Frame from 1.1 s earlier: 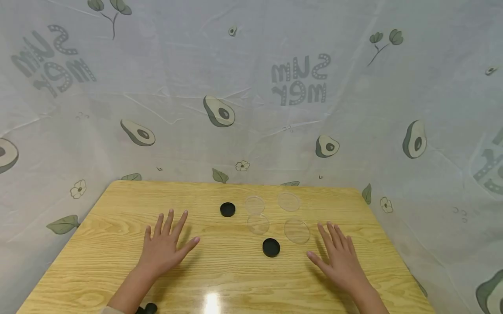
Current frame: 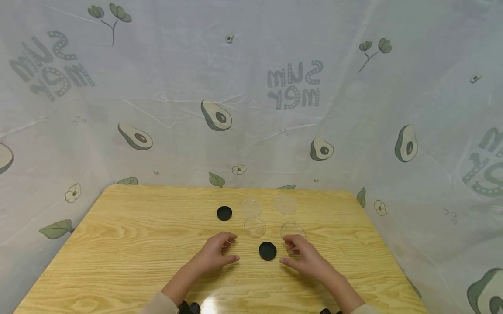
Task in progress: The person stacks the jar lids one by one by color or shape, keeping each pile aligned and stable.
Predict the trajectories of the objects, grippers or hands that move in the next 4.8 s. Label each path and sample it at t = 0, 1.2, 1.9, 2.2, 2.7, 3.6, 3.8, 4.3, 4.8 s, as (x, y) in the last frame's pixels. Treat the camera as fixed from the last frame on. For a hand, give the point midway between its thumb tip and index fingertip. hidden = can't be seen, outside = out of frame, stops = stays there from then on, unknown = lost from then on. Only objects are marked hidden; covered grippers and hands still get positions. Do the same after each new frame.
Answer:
black jar lid: (268, 251) (264, 250) (262, 250) (251, 250) (230, 251) (221, 252) stops
left hand: (243, 248) (268, 250) (265, 251) (254, 252) (233, 252) (225, 254) (224, 255) (224, 249) (216, 224)
right hand: (286, 249) (271, 252) (268, 252) (256, 252) (235, 252) (227, 254) stops

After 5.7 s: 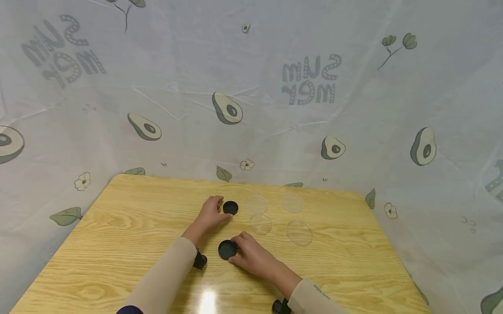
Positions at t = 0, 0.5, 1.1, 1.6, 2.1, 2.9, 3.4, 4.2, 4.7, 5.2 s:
black jar lid: (230, 208) (230, 208) (230, 208) (229, 213) (226, 222) (224, 241) (226, 245) stops
left hand: (233, 206) (235, 206) (236, 208) (235, 213) (232, 222) (228, 242) (230, 246) (234, 247) stops

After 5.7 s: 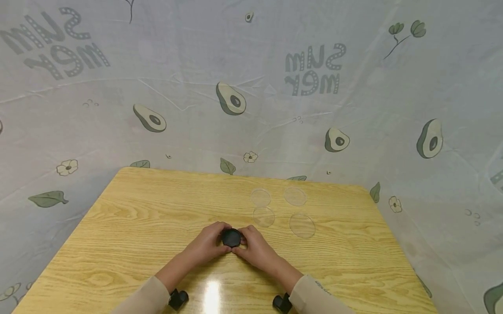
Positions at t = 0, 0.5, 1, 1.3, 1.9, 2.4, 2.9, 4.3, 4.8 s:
small clear lid: (264, 216) (264, 216) (264, 216) (264, 216) (264, 216) (264, 219) (264, 234) (265, 241) (265, 242)
right hand: (238, 242) (238, 241) (253, 226) (270, 213) (269, 214) (269, 219) (270, 234) (271, 242) (271, 238)

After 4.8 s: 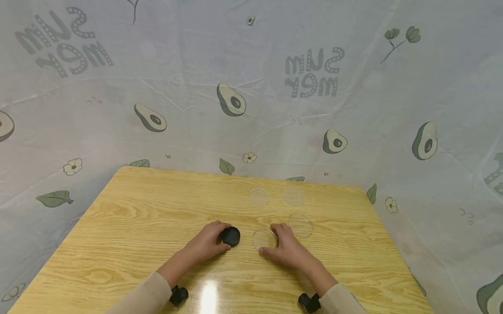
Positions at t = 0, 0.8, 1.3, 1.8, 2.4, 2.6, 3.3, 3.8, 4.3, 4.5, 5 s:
small clear lid: (259, 197) (259, 197) (258, 197) (258, 197) (264, 205) (263, 212) (264, 232) (264, 237) stops
right hand: (270, 236) (273, 201) (266, 196) (265, 196) (269, 205) (268, 212) (269, 232) (269, 236) stops

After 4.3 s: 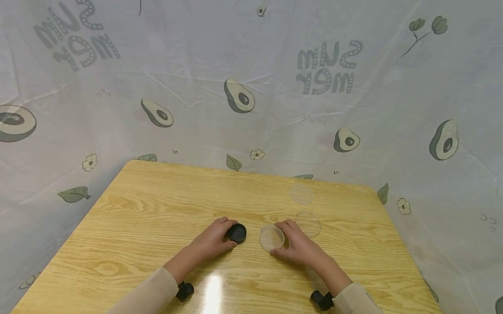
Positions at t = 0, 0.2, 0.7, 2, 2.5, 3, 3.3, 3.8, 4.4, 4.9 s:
large clear lid: (307, 224) (307, 224) (307, 224) (307, 224) (307, 226) (308, 232) (308, 237) (311, 243) stops
right hand: (277, 238) (277, 237) (279, 236) (312, 223) (312, 224) (312, 230) (313, 235) (314, 242) stops

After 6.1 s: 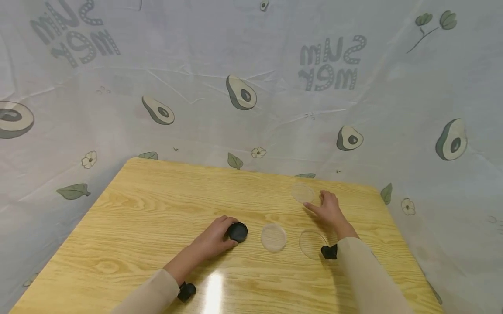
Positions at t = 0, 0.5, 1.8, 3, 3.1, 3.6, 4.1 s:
large clear lid: (303, 194) (303, 193) (304, 197) (312, 227) (312, 231) (314, 240) (314, 241)
right hand: (318, 197) (310, 196) (313, 198) (320, 228) (322, 232) (323, 242) (323, 245)

